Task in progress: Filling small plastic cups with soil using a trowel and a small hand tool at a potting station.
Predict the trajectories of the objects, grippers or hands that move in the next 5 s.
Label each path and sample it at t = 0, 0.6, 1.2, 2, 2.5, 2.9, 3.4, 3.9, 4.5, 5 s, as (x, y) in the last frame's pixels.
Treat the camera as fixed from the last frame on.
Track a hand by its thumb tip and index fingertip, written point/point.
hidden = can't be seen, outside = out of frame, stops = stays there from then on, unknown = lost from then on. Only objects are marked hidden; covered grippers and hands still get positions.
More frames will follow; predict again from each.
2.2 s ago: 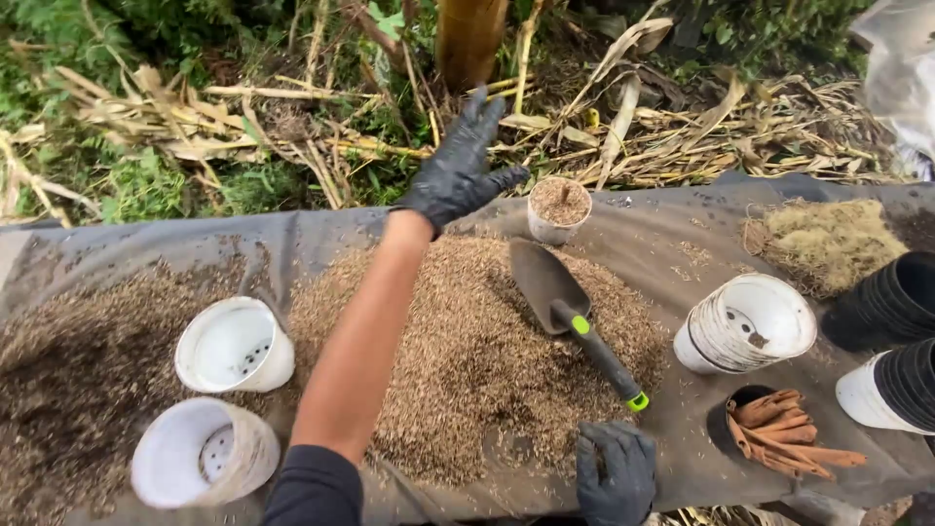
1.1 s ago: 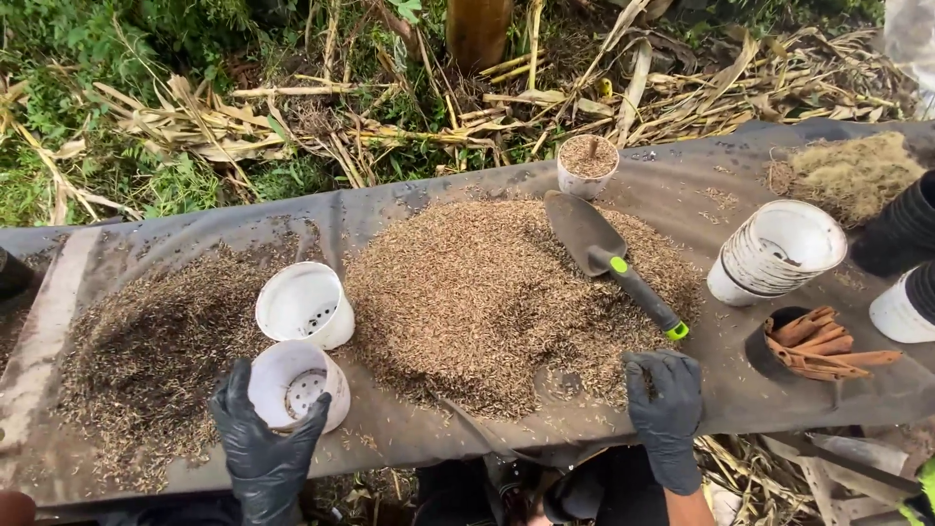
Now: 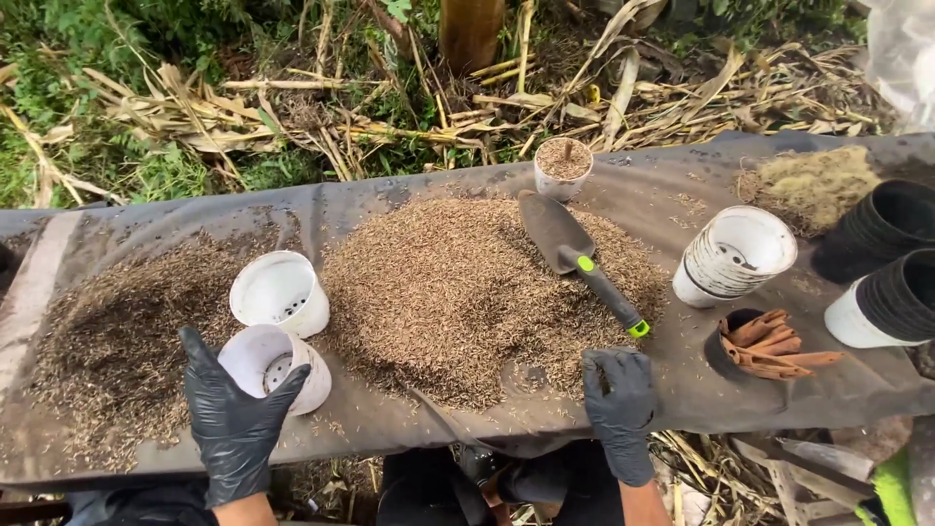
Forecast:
white plastic cup with drainage holes: (269, 368) (258, 366) (358, 390) (375, 428) (374, 428) (381, 427) (384, 428) (423, 398) (463, 356) (463, 354)
garden trowel with grey and green handle: (581, 260) (581, 260) (583, 263) (590, 277) (576, 436) (535, 431) (503, 372) (541, 359) (559, 339) (500, 328)
left hand: (299, 370)/(179, 336) (300, 369)/(172, 365) (392, 412)/(269, 371) (405, 449)/(308, 406) (405, 454)/(312, 412) (412, 454)/(319, 409) (415, 455)/(315, 407) (452, 425)/(361, 369) (499, 388)/(408, 322) (498, 379)/(408, 323)
right hand: (586, 358)/(592, 350) (573, 358)/(576, 346) (596, 306)/(617, 286) (606, 309)/(616, 274) (635, 461)/(583, 437) (599, 454)/(543, 422) (546, 383)/(521, 359) (592, 359)/(552, 342) (591, 352)/(583, 323) (533, 320)/(527, 328)

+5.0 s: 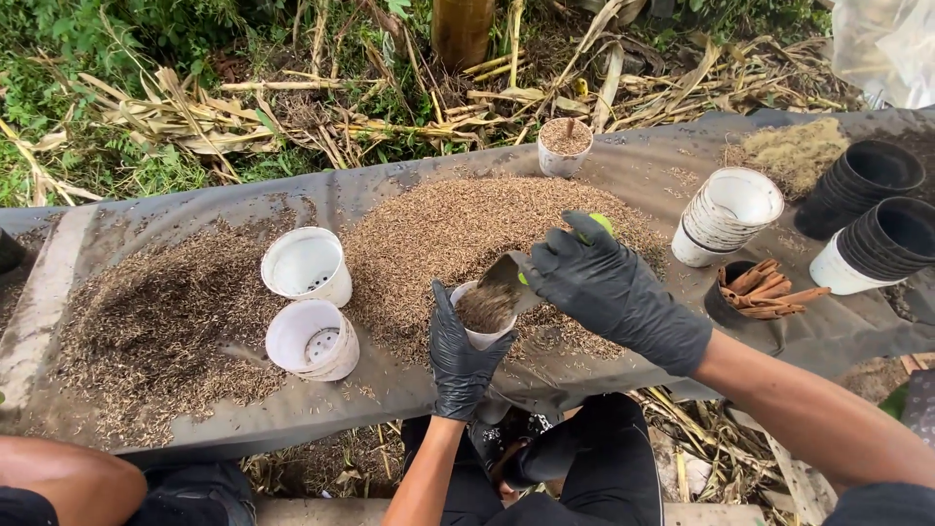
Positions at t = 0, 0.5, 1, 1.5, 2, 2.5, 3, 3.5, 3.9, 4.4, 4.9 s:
white plastic cup with drainage holes: (484, 314) (466, 310) (457, 311) (457, 319) (456, 330) (460, 335) (490, 315) (496, 314) (470, 298) (483, 311) (477, 319)
garden trowel with grey and green handle: (526, 273) (638, 347) (586, 363) (541, 329) (541, 310) (562, 300) (591, 272) (563, 265) (650, 347) (565, 319) (585, 313)
left hand: (520, 330)/(435, 282) (495, 327)/(416, 290) (484, 329)/(404, 291) (486, 336)/(400, 290) (482, 348)/(399, 303) (488, 355)/(406, 313) (523, 337)/(437, 281) (528, 334)/(448, 277) (497, 319)/(428, 275) (512, 330)/(438, 276) (506, 341)/(429, 289)
right hand: (556, 265)/(549, 273) (689, 362)/(659, 346) (641, 375)/(600, 350) (563, 370)/(557, 337) (587, 314)/(557, 295) (612, 303)/(579, 276) (628, 277)/(621, 262) (588, 265)/(596, 270) (703, 368)/(676, 340) (586, 336)/(590, 324) (611, 323)/(612, 312)

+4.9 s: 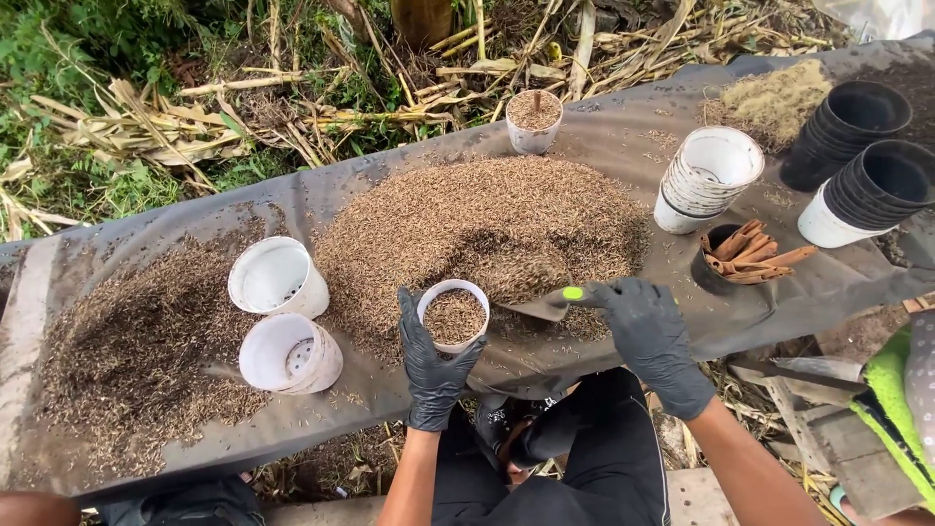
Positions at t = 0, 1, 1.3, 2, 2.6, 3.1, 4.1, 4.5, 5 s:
white plastic cup with drainage holes: (453, 316) (465, 307) (469, 305) (443, 318) (419, 323) (434, 330) (473, 318) stops
garden trowel with grey and green handle: (567, 295) (600, 264) (579, 305) (565, 293) (597, 342) (548, 289) stops
left hand: (485, 335)/(399, 291) (499, 328)/(418, 282) (502, 331)/(426, 281) (476, 339)/(395, 297) (450, 339)/(378, 303) (464, 347)/(387, 310) (496, 338)/(438, 294) (498, 337)/(453, 293) (501, 330)/(454, 296)
right hand: (594, 303)/(594, 291) (636, 269)/(624, 253) (612, 323)/(606, 304) (589, 311)/(593, 297) (627, 345)/(621, 330) (578, 297)/(563, 283) (561, 300)/(567, 269) (725, 250)/(751, 227) (708, 233)/(717, 212)

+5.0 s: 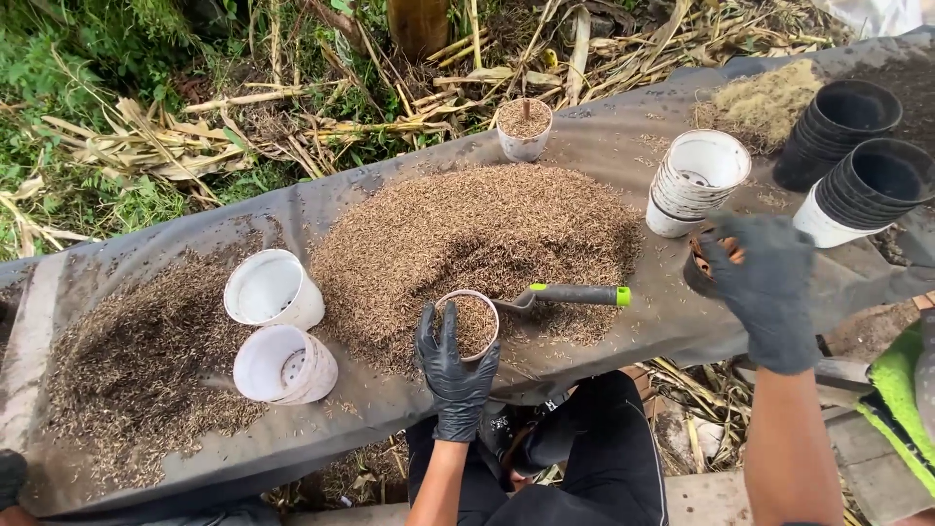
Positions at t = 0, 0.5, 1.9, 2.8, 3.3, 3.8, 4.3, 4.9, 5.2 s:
orange-brown stick: hidden hidden (555, 326) (489, 316) (477, 311) (473, 314) stops
left hand: (495, 337)/(447, 304) (491, 348)/(450, 306) (490, 352)/(471, 318) (486, 340)/(442, 291) (490, 343)/(436, 288) (491, 344)/(438, 288) (491, 343)/(442, 291) (491, 344)/(442, 292) (469, 360)/(447, 331)
right hand: (701, 236)/(710, 214) (708, 227)/(715, 239) (581, 314)/(579, 298) (483, 311)/(479, 301) (465, 319)/(464, 308) (464, 320)/(466, 310) (468, 324)/(466, 309) (463, 315)/(462, 301) (483, 326)/(479, 313)

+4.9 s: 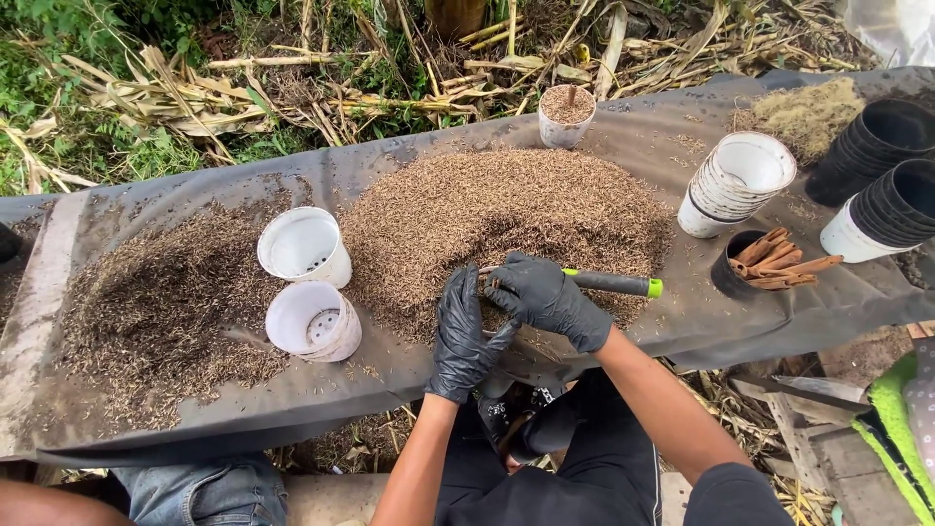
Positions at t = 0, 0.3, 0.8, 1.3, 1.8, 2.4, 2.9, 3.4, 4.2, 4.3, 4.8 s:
left hand: (518, 322)/(476, 265) (498, 334)/(478, 304) (499, 313)/(473, 271) (506, 322)/(497, 281) (507, 328)/(485, 282) (508, 339)/(499, 309) (506, 346)/(500, 325) (502, 336)/(491, 334) (511, 345)/(507, 303) (514, 346)/(506, 307) (510, 338)/(496, 278)
right hand: (491, 292)/(491, 278) (516, 302)/(511, 290) (509, 321)/(507, 294) (512, 323)/(507, 289) (504, 315)/(496, 284) (507, 337)/(506, 307) (506, 339)/(508, 311) (506, 325)/(526, 323) (506, 340)/(505, 303) (506, 341)/(502, 308) (506, 342)/(502, 287)

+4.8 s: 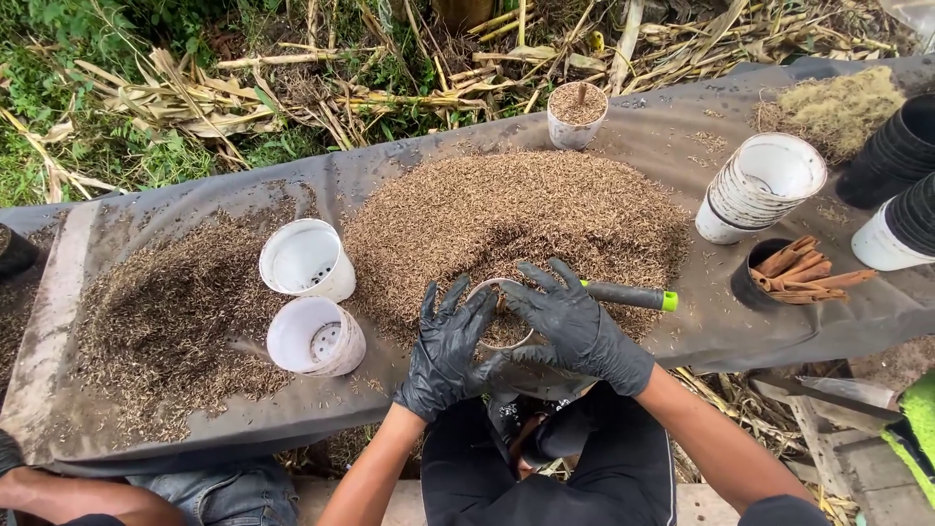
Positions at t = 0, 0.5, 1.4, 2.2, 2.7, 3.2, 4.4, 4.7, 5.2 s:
left hand: (515, 360)/(500, 297) (504, 348)/(502, 286) (509, 373)/(505, 327) (511, 351)/(501, 334) (503, 353)/(494, 334) (513, 346)/(502, 320) (505, 353)/(488, 296) (503, 355)/(490, 306) (502, 362)/(491, 311)
right hand: (511, 359)/(507, 302) (512, 359)/(504, 306) (510, 362)/(506, 320) (504, 353)/(517, 326) (515, 337)/(516, 341) (518, 347)/(526, 313) (518, 343)/(505, 297) (517, 351)/(508, 303) (513, 348)/(512, 310)

